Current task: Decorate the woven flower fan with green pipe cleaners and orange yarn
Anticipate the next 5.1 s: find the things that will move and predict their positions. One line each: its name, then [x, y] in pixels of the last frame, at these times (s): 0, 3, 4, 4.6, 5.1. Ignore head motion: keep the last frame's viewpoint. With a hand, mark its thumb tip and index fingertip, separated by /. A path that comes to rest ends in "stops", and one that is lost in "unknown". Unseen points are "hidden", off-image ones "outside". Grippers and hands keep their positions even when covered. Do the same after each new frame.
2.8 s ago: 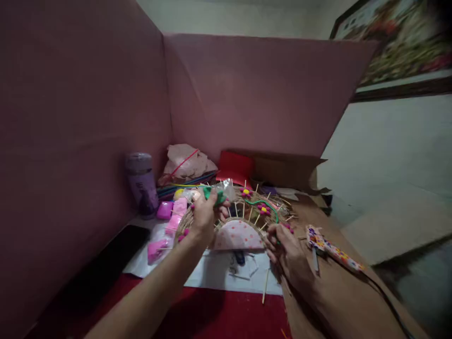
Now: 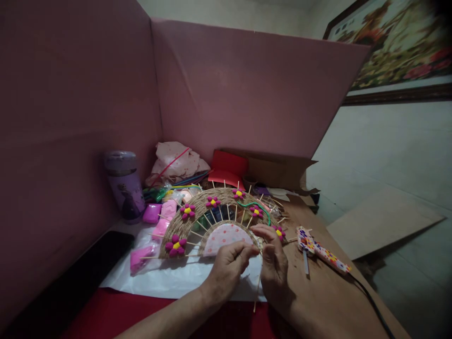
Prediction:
left hand: [256, 249]/[259, 256] [221, 167]/[232, 154] [238, 182]/[248, 171] [249, 186]/[258, 173] [266, 193]/[290, 190]

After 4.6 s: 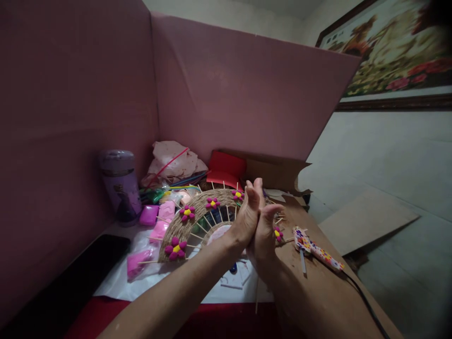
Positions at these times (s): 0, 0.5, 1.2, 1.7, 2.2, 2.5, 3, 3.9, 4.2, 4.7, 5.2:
green clay strip: hidden hidden hidden [260, 201] [260, 199] [260, 198] [260, 197] [266, 198] [264, 194] [258, 202] [252, 206]
left hand: [253, 188]/[260, 175] [272, 195]/[293, 192] [265, 199]/[274, 198] [260, 194]/[276, 180] unknown
right hand: [276, 203]/[256, 178] [304, 188]/[288, 176] [308, 182]/[284, 176] [272, 201]/[260, 178] [229, 219]/[239, 191] [233, 211]/[231, 200] [269, 184]/[269, 178] [275, 182]/[277, 171] [278, 182]/[279, 170] [258, 188]/[262, 177] [253, 190]/[256, 180]

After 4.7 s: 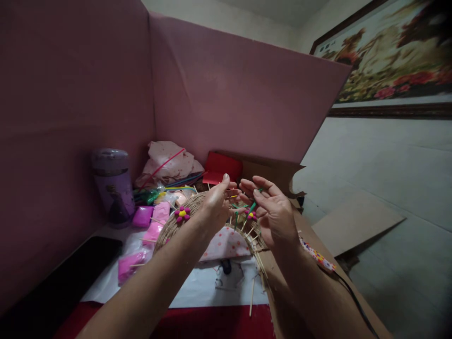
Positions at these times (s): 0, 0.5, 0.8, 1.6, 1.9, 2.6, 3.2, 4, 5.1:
green clay strip: [254, 203] [248, 208] [249, 205] [260, 200] [252, 203] [244, 202] [241, 196] [239, 195] [247, 193]
left hand: [228, 175]/[239, 185] [225, 171]/[245, 187] [226, 171]/[248, 188] [219, 174]/[238, 184] [225, 175]/[247, 189] [215, 171]/[229, 180] [204, 166]/[219, 172] [211, 167]/[222, 173] [254, 185]/[244, 190]
right hand: [254, 190]/[258, 179] [249, 192]/[252, 181] [256, 189]/[258, 182] [277, 190]/[274, 182] [264, 188]/[263, 182] [256, 194]/[251, 186] [239, 199]/[241, 186] [239, 201]/[236, 196] [240, 198]/[244, 188]

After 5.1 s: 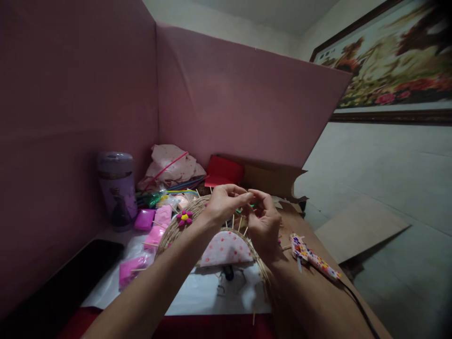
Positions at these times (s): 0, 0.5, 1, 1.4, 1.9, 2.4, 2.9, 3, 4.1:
left hand: [258, 190]/[247, 194] [249, 183]/[242, 193] [252, 186]/[242, 200] [251, 189]/[244, 194] [251, 193]/[246, 194] [252, 189]/[246, 196] [253, 194]/[245, 205] [253, 197]/[243, 205] [259, 198]/[252, 209]
right hand: [243, 202]/[247, 192] [244, 198]/[250, 191] [245, 196]/[247, 193] [250, 196]/[246, 193] [250, 195]/[250, 195] [246, 198]/[248, 196] [248, 199]/[248, 196] [249, 198]/[248, 194] [258, 192]/[259, 186]

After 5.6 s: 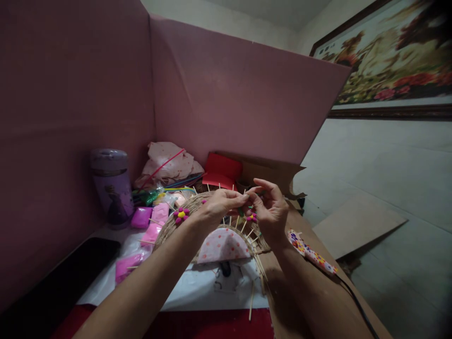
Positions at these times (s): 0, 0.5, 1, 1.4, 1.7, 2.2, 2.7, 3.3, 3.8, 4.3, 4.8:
green clay strip: [247, 196] [246, 197] [249, 193] [247, 194] [247, 193] [244, 193] [234, 207] [237, 204] [244, 196] [247, 193] [249, 193]
left hand: [252, 195]/[251, 207] [251, 192]/[248, 204] [248, 195]/[245, 200] [247, 195]/[245, 199] [248, 190]/[248, 199] [251, 193]/[247, 201] [249, 193]/[247, 198] [251, 189]/[249, 205] stops
right hand: [252, 193]/[255, 181] [253, 191]/[257, 181] [271, 185]/[256, 174] [274, 186]/[252, 172] [268, 186]/[252, 172] [269, 190]/[252, 172] [262, 194]/[254, 172] [247, 190]/[241, 190] [252, 188]/[243, 186] [262, 184]/[247, 183] [260, 186]/[247, 187]

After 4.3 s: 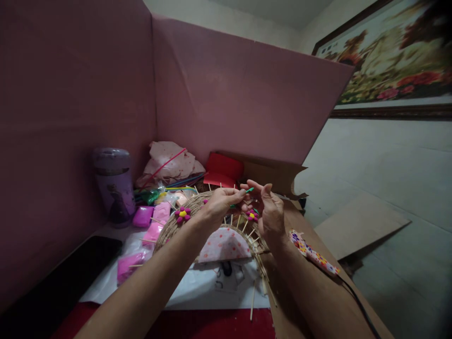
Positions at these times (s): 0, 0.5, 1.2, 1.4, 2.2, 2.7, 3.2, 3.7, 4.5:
left hand: [251, 190]/[247, 202] [252, 192]/[249, 203] [252, 191]/[249, 205] [250, 189]/[250, 201] [252, 192]/[246, 203] [245, 195]/[248, 193] [246, 199]/[249, 193] [251, 202]/[248, 191] [250, 200]/[247, 196]
right hand: [264, 184]/[248, 183] [261, 185]/[248, 186] [264, 185]/[249, 187] [271, 185]/[253, 178] [250, 190]/[246, 190] [254, 189]/[252, 189] [251, 189]/[251, 191] [248, 190]/[247, 192] [253, 188]/[255, 190]

